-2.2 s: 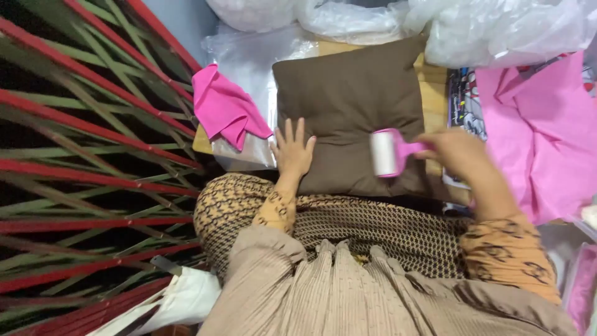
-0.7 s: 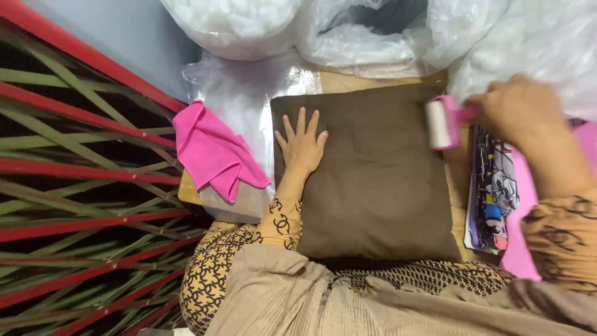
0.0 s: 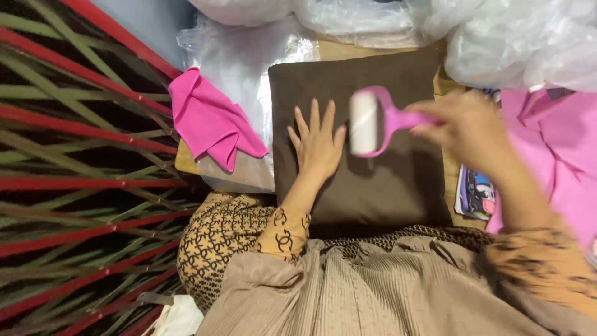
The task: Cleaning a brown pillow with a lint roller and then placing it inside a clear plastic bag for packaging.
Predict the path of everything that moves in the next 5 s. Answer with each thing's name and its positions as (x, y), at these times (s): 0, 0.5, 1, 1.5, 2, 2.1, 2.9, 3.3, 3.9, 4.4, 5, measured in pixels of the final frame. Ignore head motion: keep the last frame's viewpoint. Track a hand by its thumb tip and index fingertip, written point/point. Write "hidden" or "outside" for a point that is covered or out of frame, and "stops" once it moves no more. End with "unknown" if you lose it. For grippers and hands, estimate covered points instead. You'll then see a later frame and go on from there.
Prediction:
brown pillow: (357, 142) (357, 142) (357, 142) (357, 142) (357, 142) (357, 142) (357, 142) (357, 142) (357, 138) (406, 112) (358, 126)
pink lint roller: (384, 120) (385, 191) (389, 209) (412, 208) (438, 189) (455, 174) (443, 119) (418, 87) (400, 175) (489, 150) (393, 127)
left hand: (342, 128)/(331, 103) (344, 175)/(339, 151) (340, 177)/(338, 152) (339, 180)/(336, 157) (328, 178)/(319, 154) (328, 168)/(315, 143) (331, 120)/(322, 96) (332, 95)/(321, 75) (353, 89)/(344, 59) (298, 99)/(290, 96) (323, 149)/(312, 120)
right hand: (413, 131)/(408, 110) (407, 202)/(404, 186) (410, 219)/(406, 204) (432, 217)/(429, 201) (454, 197)/(455, 184) (474, 187)/(476, 169) (454, 121)/(459, 108) (436, 90)/(439, 79) (415, 199)/(420, 190) (534, 183)/(539, 151) (408, 137)/(415, 121)

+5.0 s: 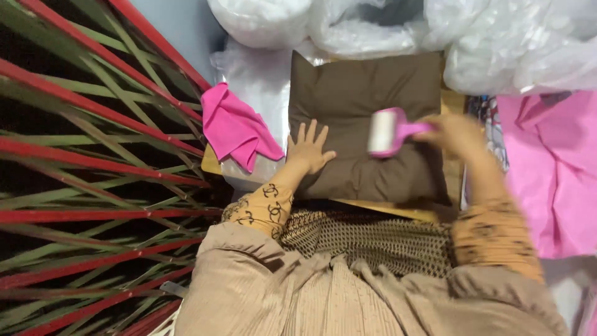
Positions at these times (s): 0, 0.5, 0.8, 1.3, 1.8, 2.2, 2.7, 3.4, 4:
brown pillow: (366, 129) (366, 129) (366, 129) (366, 129) (366, 129) (366, 129) (364, 134) (421, 114) (368, 123)
pink lint roller: (398, 131) (443, 152) (387, 174) (397, 146) (404, 121) (400, 163) (420, 173) (506, 126) (416, 137)
left hand: (335, 151)/(325, 126) (338, 181)/(338, 131) (344, 163)/(333, 131) (344, 140)/(334, 118) (335, 126)/(325, 104) (346, 144)/(334, 123) (355, 89)/(352, 70) (336, 121)/(336, 104) (351, 155)/(337, 125)
right hand: (412, 138)/(418, 125) (460, 161)/(461, 149) (408, 185)/(405, 168) (414, 152)/(415, 139) (417, 126)/(419, 116) (417, 171)/(417, 156) (435, 194)/(435, 182) (541, 152)/(553, 127) (427, 142)/(434, 129)

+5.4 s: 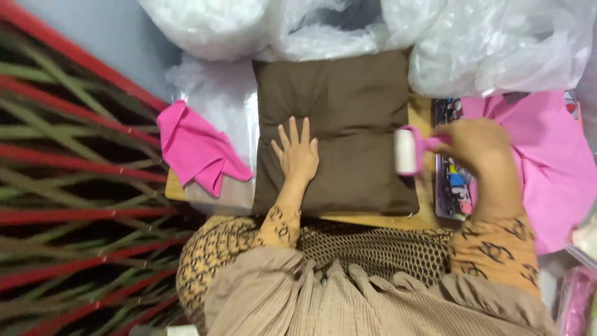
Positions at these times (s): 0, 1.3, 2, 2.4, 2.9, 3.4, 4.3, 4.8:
brown pillow: (336, 135) (336, 135) (336, 135) (338, 131) (368, 161) (367, 154) (379, 159) (384, 228)
pink lint roller: (418, 148) (521, 159) (517, 163) stops
left hand: (315, 140)/(305, 119) (473, 185)/(468, 157) (349, 145)/(334, 118) (291, 141)/(295, 133) (353, 139)/(345, 115) (344, 115)/(336, 96) (306, 143)/(265, 125) (335, 177)/(286, 136)
right hand: (417, 144)/(435, 147) (548, 191)/(553, 174) (403, 176)/(416, 152) (397, 137)/(383, 112) (370, 146)/(381, 115) (358, 111)/(370, 89) (455, 155)/(501, 119) (470, 179)/(480, 155)

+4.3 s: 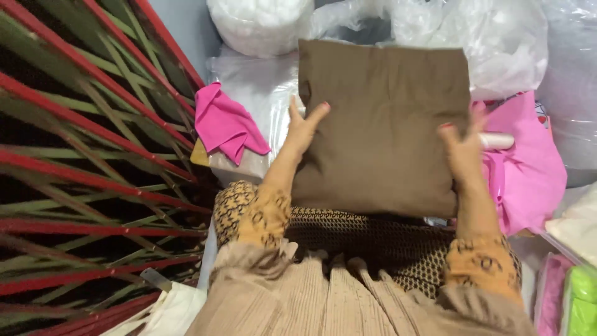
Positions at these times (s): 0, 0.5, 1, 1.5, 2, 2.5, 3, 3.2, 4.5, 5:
brown pillow: (382, 131) (383, 174) (371, 144) (369, 150) (374, 143) (372, 153) (374, 141) (371, 145) (376, 143) (379, 156)
left hand: (326, 106)/(291, 98) (351, 114)/(314, 92) (351, 125)/(336, 97) (370, 116)/(367, 97) (386, 95)/(379, 64) (391, 104)/(387, 97) (369, 92)/(376, 86) (378, 93)/(378, 103) (378, 88)/(373, 59) (342, 139)/(337, 122)
right hand: (443, 129)/(480, 104) (453, 136)/(461, 121) (400, 130)/(409, 114) (383, 120)/(396, 106) (414, 106)/(425, 99) (406, 103)/(409, 90) (383, 106)/(399, 67) (397, 93)/(400, 91) (412, 95)/(417, 83) (359, 138)/(362, 123)

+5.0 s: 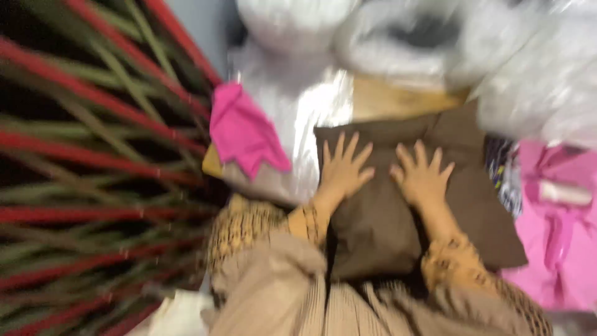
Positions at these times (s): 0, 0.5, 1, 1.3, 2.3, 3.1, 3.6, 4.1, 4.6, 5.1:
brown pillow: (415, 194) (413, 188) (413, 197) (436, 185) (418, 160) (412, 174) (448, 174) (442, 151) (425, 162) (420, 164)
left hand: (375, 170)/(371, 147) (350, 152)/(347, 146) (391, 143)/(397, 132) (408, 110)/(391, 121) (404, 176)/(400, 147) (379, 211)/(378, 193) (373, 194)/(373, 209) (368, 144)/(327, 104) (398, 177)/(393, 151) (404, 144)/(398, 119)
right hand: (393, 169)/(399, 149) (355, 141)/(348, 112) (424, 148)/(421, 130) (443, 114)/(454, 115) (415, 169)/(426, 152) (370, 226)/(368, 208) (538, 96)/(580, 62) (487, 241)/(497, 236) (417, 191)/(434, 171) (425, 142)/(439, 129)

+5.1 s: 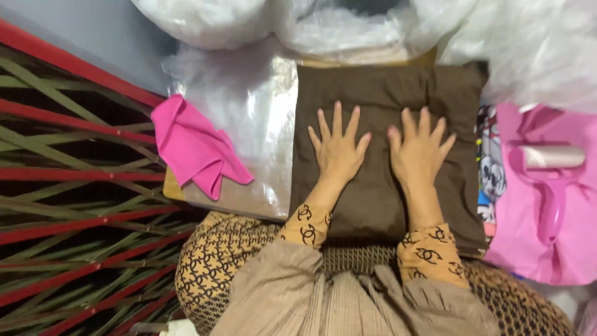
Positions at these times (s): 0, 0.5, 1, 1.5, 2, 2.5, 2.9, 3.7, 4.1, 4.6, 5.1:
brown pillow: (388, 157) (387, 147) (386, 148) (385, 151) (394, 171) (557, 202) (540, 198) (471, 196) stops
clear plastic bags: (238, 131) (238, 131) (238, 131) (238, 131) (238, 131) (238, 131) (238, 131) (256, 132) (276, 145) (273, 138) (274, 140)
small magenta cloth: (194, 147) (194, 147) (194, 147) (194, 147) (194, 147) (194, 147) (194, 147) (194, 147) (216, 129) (232, 99) (238, 108)
left hand: (368, 136)/(358, 110) (369, 103)/(358, 76) (372, 160)/(364, 131) (322, 163)/(299, 142) (322, 179)/(319, 179) (512, 200)/(522, 167) (515, 203)/(533, 169) (277, 159)/(263, 141) (286, 166)/(283, 153) (282, 147)/(279, 120) (288, 171)/(270, 149)
right hand: (392, 130)/(406, 112) (395, 94)/(420, 70) (397, 160)/(416, 134) (448, 165)/(480, 152) (470, 202)/(466, 198) outside (537, 188)/(586, 171) (289, 158)/(284, 147) (303, 170)/(319, 179) (289, 146)/(311, 121) (301, 168)/(315, 142)

